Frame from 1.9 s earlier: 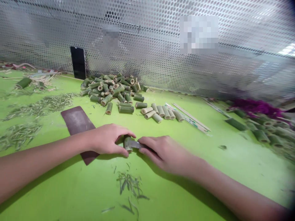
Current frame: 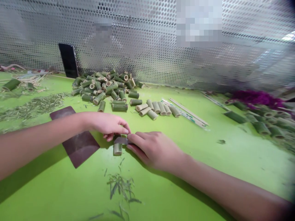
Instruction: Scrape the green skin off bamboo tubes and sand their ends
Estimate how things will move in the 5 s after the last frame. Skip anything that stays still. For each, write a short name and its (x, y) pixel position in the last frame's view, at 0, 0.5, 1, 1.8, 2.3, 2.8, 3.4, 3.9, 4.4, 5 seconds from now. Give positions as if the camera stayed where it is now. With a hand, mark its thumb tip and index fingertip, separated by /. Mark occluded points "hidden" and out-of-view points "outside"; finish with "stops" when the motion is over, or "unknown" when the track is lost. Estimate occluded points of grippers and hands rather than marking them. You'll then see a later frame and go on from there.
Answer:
red-handled knife: (129, 142) (130, 143) (130, 139) (132, 144) (133, 140) (130, 138) (134, 159) (131, 139) (136, 148) (132, 140)
left hand: (128, 134)/(127, 136) (129, 133)/(130, 136) (129, 134)/(130, 136) (130, 134)/(130, 132) (128, 133)/(130, 130) (128, 133)/(134, 128) (127, 135)/(129, 131) (126, 134)/(129, 133) stops
right hand: (127, 145)/(128, 143) (128, 144)/(130, 143) (129, 141)/(130, 139) (129, 145)/(131, 146) (132, 142)/(133, 143) (127, 141)/(128, 139) (133, 161)/(135, 166) (128, 142)/(127, 140) (133, 153)/(135, 157) (131, 144)/(130, 142)

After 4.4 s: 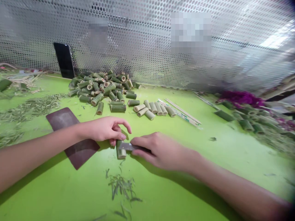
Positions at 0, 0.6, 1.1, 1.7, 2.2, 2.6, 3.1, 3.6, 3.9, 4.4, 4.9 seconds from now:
red-handled knife: (135, 148) (131, 141) (130, 141) (137, 146) (131, 145) (135, 145) (132, 139) (136, 156) (133, 139) (133, 156) (129, 140)
left hand: (127, 140)/(128, 134) (127, 135)/(128, 135) (123, 138)/(129, 134) (126, 140)/(124, 133) (127, 140)/(122, 133) (127, 139)/(125, 132) (127, 137)/(128, 134) (127, 138)/(126, 132) (126, 135)/(129, 133) (128, 137)/(125, 132) (127, 137)/(130, 133)
right hand: (133, 153)/(134, 157) (131, 144)/(129, 142) (128, 143)/(127, 141) (133, 149)/(136, 152) (128, 149)/(130, 149) (133, 148)/(135, 150) (128, 142)/(130, 142) (135, 156)/(136, 159) (130, 141)/(132, 142) (132, 157)/(133, 158) (125, 143)/(125, 141)

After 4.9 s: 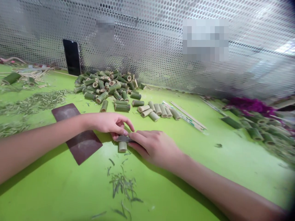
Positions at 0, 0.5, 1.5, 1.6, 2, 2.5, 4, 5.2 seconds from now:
short green bamboo tube: (123, 144) (121, 144) (121, 144) (122, 144) (121, 145) (121, 146) (119, 144) (127, 134)
red-handled knife: (132, 140) (133, 158) (133, 139) (132, 141) (132, 150) (130, 143) (135, 156) (142, 124)
left hand: (130, 136)/(133, 133) (129, 137)/(128, 131) (127, 138)/(131, 136) (127, 138)/(131, 135) (126, 139)/(130, 136) (130, 137)/(131, 135) (128, 139)/(128, 135) (130, 134)/(131, 126)
right hand: (128, 142)/(128, 141) (131, 161)/(134, 161) (132, 142)/(132, 142) (130, 143)/(131, 142) (130, 156)/(134, 160) (128, 145)/(128, 144) (133, 159)/(135, 161) (140, 124)/(141, 129)

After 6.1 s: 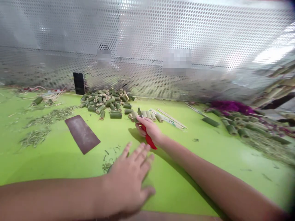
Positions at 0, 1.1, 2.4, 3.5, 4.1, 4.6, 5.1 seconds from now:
short green bamboo tube: (135, 117) (131, 118) (132, 119) (131, 122) (130, 122) (122, 129) (116, 140)
red-handled knife: (144, 130) (143, 131) (143, 131) (142, 132) (142, 132) (134, 139) (133, 125)
small pile of green bamboo shavings: (110, 165) (11, 150) (11, 150) (11, 150) (11, 150) hidden hidden
left hand: (158, 192)/(154, 156) (160, 208)/(154, 171) (53, 182)/(65, 158) (91, 152)/(97, 138) (92, 134)/(96, 125) (121, 139)/(117, 119) (118, 146)/(118, 136)
right hand: (134, 116)/(138, 124) (132, 117)/(138, 127) (132, 119)/(137, 130) (129, 122)/(136, 130) (130, 122)/(136, 129) (119, 130)/(122, 135) (128, 125)/(131, 131)

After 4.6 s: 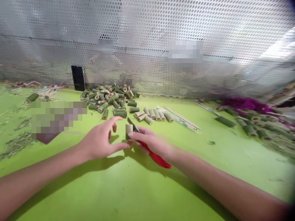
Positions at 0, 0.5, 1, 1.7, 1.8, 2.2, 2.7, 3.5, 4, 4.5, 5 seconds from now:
short green bamboo tube: (130, 132) (122, 144) (122, 149) (122, 153) (123, 152) (119, 154) (118, 151) (116, 150) (115, 150) (115, 150) (118, 153)
red-handled knife: (144, 144) (142, 127) (131, 144) (129, 146) (130, 146) (129, 148) (129, 146) (124, 146) stops
left hand: (128, 143)/(123, 120) (124, 151)/(124, 139) (127, 155)/(118, 147) (120, 139)/(116, 149) (120, 139)/(114, 149) (121, 139)/(112, 148) (126, 133)/(109, 139) (123, 130)/(110, 138) (125, 132)/(110, 139) (132, 133)/(111, 138) (132, 135)/(111, 138)
right hand: (126, 133)/(129, 138) (136, 127)/(139, 133) (129, 146)/(131, 148) (129, 148)/(130, 148) (129, 147)/(130, 147) (128, 150)/(129, 149) (128, 149)/(130, 148) (124, 148)/(126, 147) (125, 147)/(127, 147) (126, 148)/(126, 148) (124, 149)/(126, 149)

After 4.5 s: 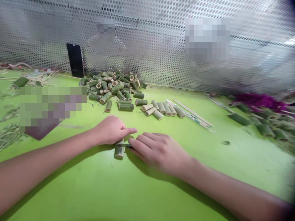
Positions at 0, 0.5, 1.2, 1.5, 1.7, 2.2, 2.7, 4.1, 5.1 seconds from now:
short green bamboo tube: (120, 149) (124, 153) (123, 154) (122, 154) (123, 153) (121, 150) (121, 153) (120, 150) (120, 150)
red-handled knife: (131, 146) (131, 147) (131, 150) (130, 150) (132, 150) (137, 161) (132, 148) (136, 146) (137, 146)
left hand: (140, 130)/(115, 135) (140, 132)/(116, 136) (137, 132)/(117, 139) (135, 130)/(117, 140) (134, 129)/(118, 140) (133, 128)/(117, 140) (134, 130)/(116, 138) (132, 130)/(113, 136) (119, 129)/(116, 133)
right hand: (133, 147)/(132, 147) (131, 149)/(133, 148) (132, 151)/(133, 151) (130, 151)/(133, 152) (131, 152)/(134, 154) (137, 165)/(135, 164) (131, 149)/(132, 151) (135, 148)/(135, 148) (135, 149)/(135, 148)

